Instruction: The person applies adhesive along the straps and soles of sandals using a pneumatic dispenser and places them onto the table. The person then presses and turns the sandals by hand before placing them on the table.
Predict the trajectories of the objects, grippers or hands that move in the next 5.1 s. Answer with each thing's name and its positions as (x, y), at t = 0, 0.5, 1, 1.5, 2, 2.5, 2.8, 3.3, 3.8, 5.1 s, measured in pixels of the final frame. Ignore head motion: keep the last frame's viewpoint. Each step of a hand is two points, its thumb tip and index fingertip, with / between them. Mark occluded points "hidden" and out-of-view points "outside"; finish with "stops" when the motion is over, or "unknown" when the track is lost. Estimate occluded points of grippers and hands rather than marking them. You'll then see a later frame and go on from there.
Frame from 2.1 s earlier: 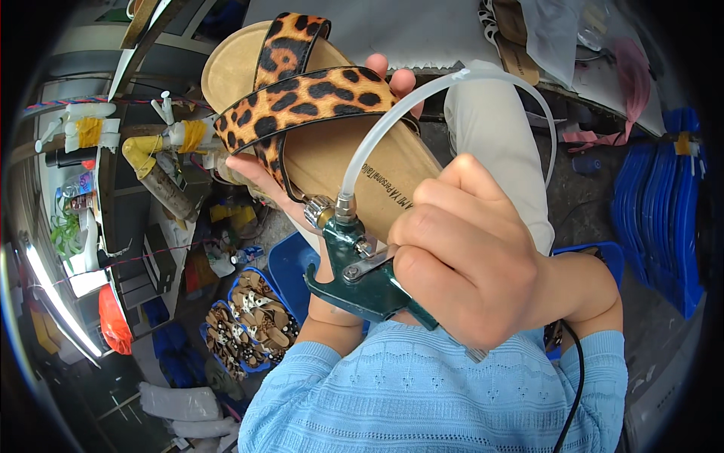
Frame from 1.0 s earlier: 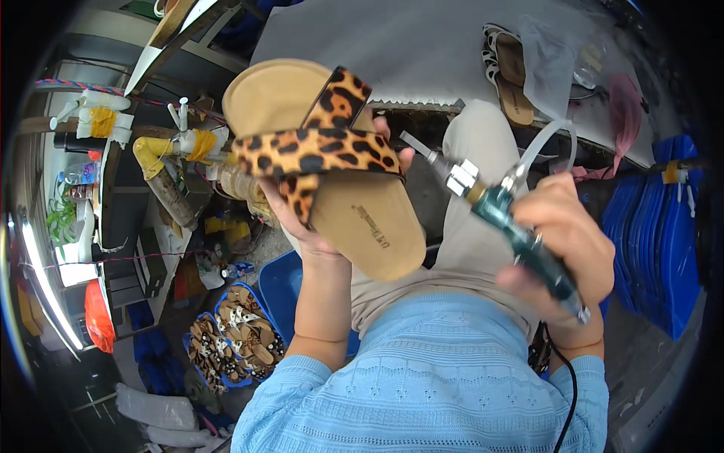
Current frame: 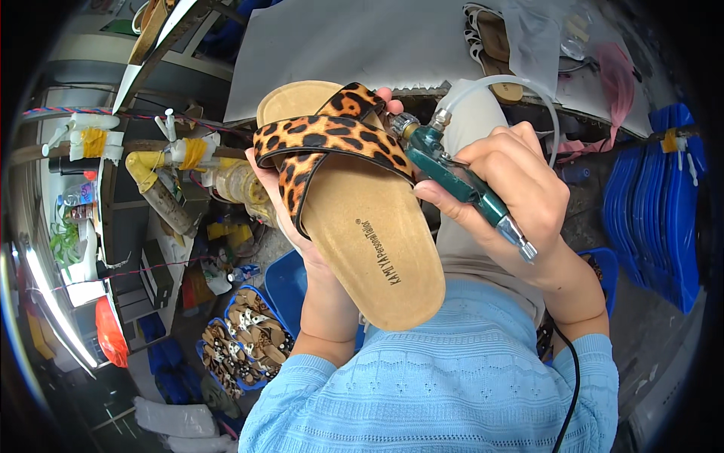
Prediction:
leopard-print cross-strap sandal: (351, 198) (350, 200) (360, 199) (378, 175) (376, 161) (374, 159) (373, 159) (371, 156) (379, 165) (265, 37)
green pneumatic glue gun: (458, 179) (462, 180) (460, 177) (516, 203) (392, 233) (375, 235) (373, 244) (377, 239) (453, 232) (595, 125)
left hand: (256, 152)/(356, 90) (257, 157)/(357, 94) (250, 157)/(370, 98) (263, 152)/(350, 105) (270, 160)/(359, 114) (270, 165)/(370, 114) (272, 163)/(367, 114) (274, 163)/(381, 114) (297, 187)/(343, 107) (103, 19)/outside
right hand: (426, 194)/(464, 176) (433, 194)/(465, 179) (428, 193)/(462, 172) (476, 237)/(509, 212) (372, 269)/(410, 234) (363, 264)/(399, 233) (398, 261)/(415, 248) (403, 251)/(420, 243) (432, 279)/(456, 242) (621, 117)/(596, 158)

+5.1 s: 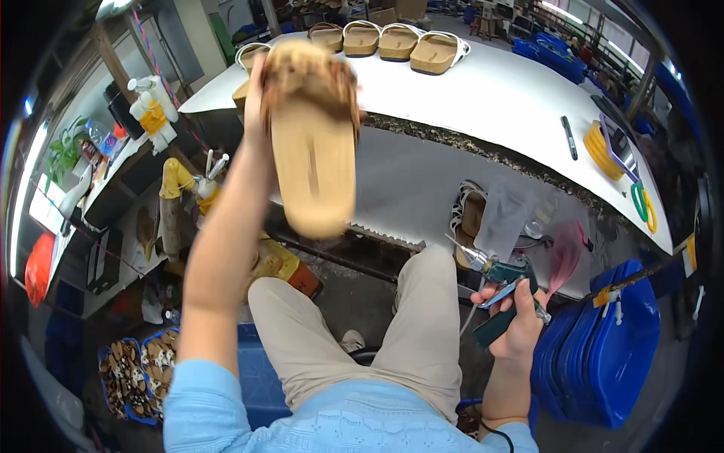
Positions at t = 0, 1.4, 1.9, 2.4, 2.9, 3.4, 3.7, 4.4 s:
leopard-print cross-strap sandal: (312, 136) (253, 74) (253, 74) hidden hidden hidden hidden hidden
green pneumatic glue gun: (507, 285) (531, 296) (444, 315) (412, 318) (406, 322) (409, 328) (422, 329) (338, 360)
white polka-dot sandal: (468, 215) (440, 197) (375, 235) (334, 261) (328, 260) (331, 260) (327, 265) (333, 274)
left hand: (267, 54)/(334, 58) (432, 202)/(431, 192) (342, 233)/(401, 221) (310, 274)/(379, 241) (280, 277)/(370, 236) (280, 276)/(369, 235) (276, 267)/(362, 241) (260, 261)/(359, 230)
right hand: (524, 281)/(505, 304) (545, 293)/(527, 296) (420, 326)/(447, 319) (391, 325)/(416, 322) (389, 330)/(413, 328) (393, 338)/(417, 337) (396, 345)/(420, 336) (356, 372)/(366, 358)

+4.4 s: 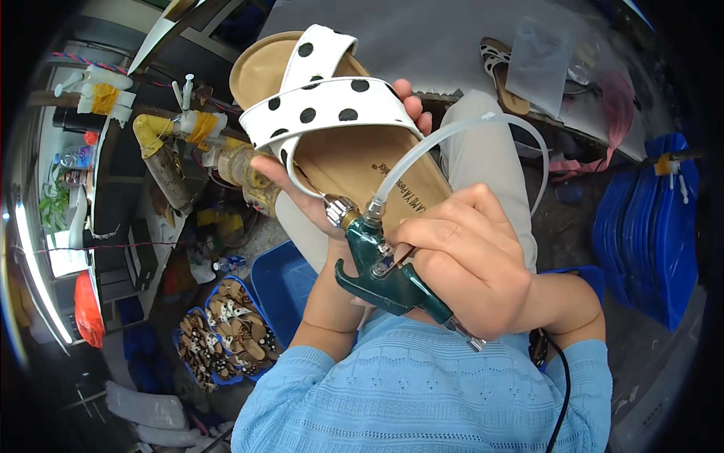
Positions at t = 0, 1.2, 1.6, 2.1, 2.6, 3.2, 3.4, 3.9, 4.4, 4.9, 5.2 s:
green pneumatic glue gun: (390, 274) (402, 288) (404, 286) (505, 184) (478, 167) (481, 177) (485, 172) (490, 183) (442, 234) (400, 217) (394, 224)
white polka-dot sandal: (345, 142) (344, 146) (343, 146) (357, 168) (369, 180) (371, 185) (371, 186) (372, 187) (380, 167) (376, 159) (375, 160)
left hand: (246, 166)/(368, 73) (243, 175)/(357, 73) (245, 177)/(358, 81) (241, 168)/(370, 82) (269, 148)/(346, 88) (271, 136)/(379, 81) (270, 140)/(381, 82) (275, 154)/(379, 97) (295, 137)/(407, 108) (294, 144)/(398, 109) (294, 143)/(406, 117)
right hand: (421, 284)/(431, 261) (428, 310)/(441, 278) (449, 302)/(453, 277) (471, 206)/(505, 184) (451, 177)/(482, 162) (452, 186)/(489, 179) (453, 184)/(491, 180) (461, 197)/(485, 176) (417, 281)/(457, 236) (398, 248)/(427, 214) (400, 256)/(423, 226)

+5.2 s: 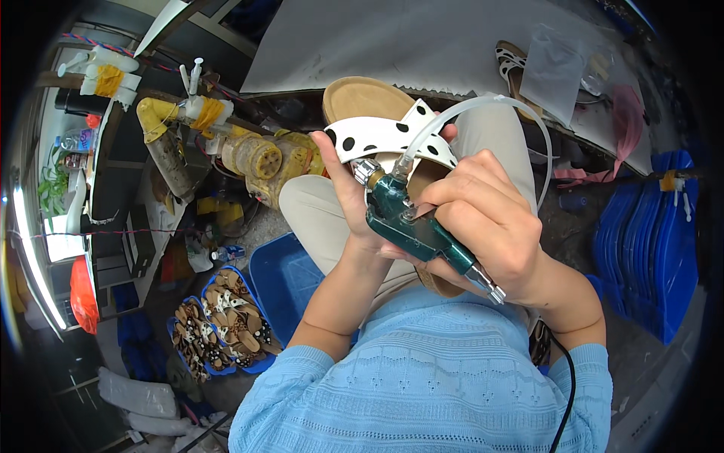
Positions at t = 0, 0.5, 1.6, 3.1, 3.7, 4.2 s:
green pneumatic glue gun: (413, 224) (410, 235) (493, 239) (634, 196) (624, 184) (609, 186)
white polka-dot sandal: (390, 156) (389, 156) (415, 185) outside stops
white polka-dot sandal: (515, 78) (515, 78) (515, 78) (515, 78) (484, 44) (464, 65)
left hand: (309, 134)/(427, 115) (313, 135)/(424, 111) (377, 223)/(411, 120) (504, 58)/(490, 44) (479, 39)/(480, 41) (402, 47)/(474, 42)
right hand: (416, 258)/(444, 228) (412, 259)/(442, 238) (466, 290)/(503, 254) (649, 193)/(634, 209) (639, 183)/(620, 175) (593, 214)/(604, 199)

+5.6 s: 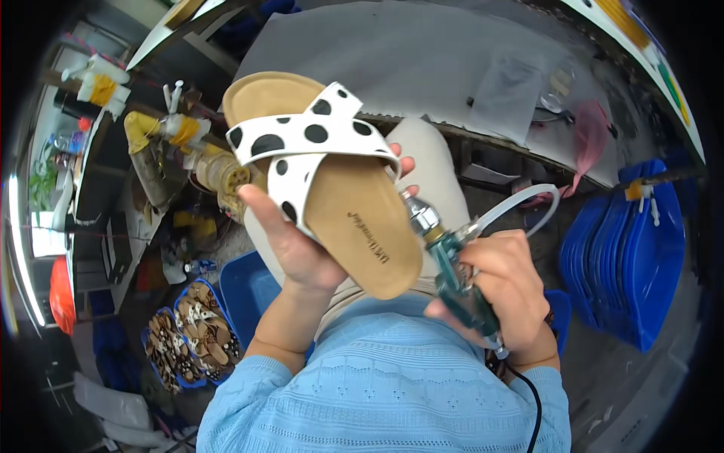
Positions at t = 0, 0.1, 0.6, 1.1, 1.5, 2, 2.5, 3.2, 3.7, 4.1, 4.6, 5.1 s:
green pneumatic glue gun: (456, 277) (453, 260) (424, 242) (420, 244) (425, 248) (442, 235) (434, 252) (430, 243) (361, 274) (324, 279) (340, 290) (350, 301)
white polka-dot sandal: (326, 179) (319, 182) (296, 178) (289, 179) (293, 178) (296, 177) (302, 173) (298, 175) (326, 164) (312, 163) (316, 168) (315, 172)
left hand: (232, 190)/(353, 124) (231, 191)/(354, 127) (231, 186)/(347, 129) (223, 190)/(336, 131) unknown
right hand: (417, 312)/(469, 290) (422, 287)/(465, 272) (401, 255)/(434, 243) (399, 260)/(431, 248) (406, 267)/(437, 257) (411, 260)/(441, 246) (403, 280)/(436, 254) (404, 263)/(437, 248) (359, 299)/(386, 270) (354, 303)/(365, 272) (350, 311)/(375, 281) (359, 321)/(388, 289)

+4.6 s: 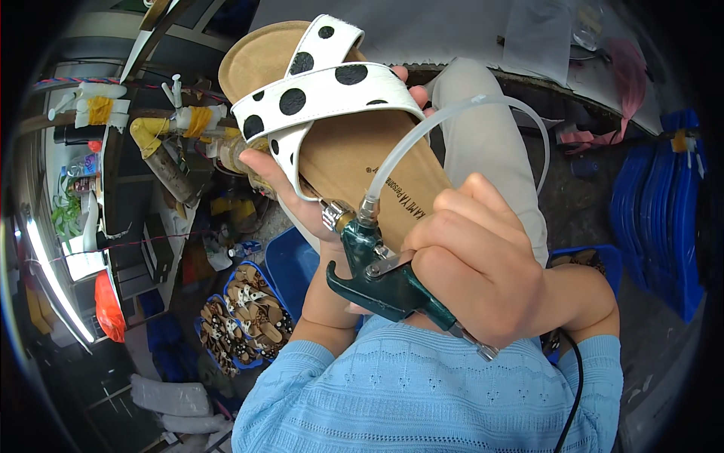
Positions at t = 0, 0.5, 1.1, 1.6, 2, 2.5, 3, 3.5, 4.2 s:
green pneumatic glue gun: (387, 277) (400, 289) (405, 273) (501, 158) (470, 156) (470, 167) (480, 168) (481, 164) (439, 226)
white polka-dot sandal: (336, 130) (337, 136) (335, 135) (350, 158) (356, 170) (356, 175) (360, 174) (360, 177) (367, 157)
left hand: (231, 161)/(341, 58) (235, 163)/(342, 60) (239, 177)/(332, 73) (247, 158)/(360, 74) (255, 143)/(338, 77) (248, 138)/(377, 70) (247, 140)/(388, 70) (254, 142)/(392, 82) (277, 130)/(394, 87)
right hand: (401, 299)/(428, 264) (412, 309)/(445, 273) (429, 291)/(449, 269) (463, 179)/(491, 151) (440, 170)/(476, 152) (443, 178)/(478, 164) (454, 180)/(487, 171) (449, 182)/(480, 164) (411, 264)/(450, 227)

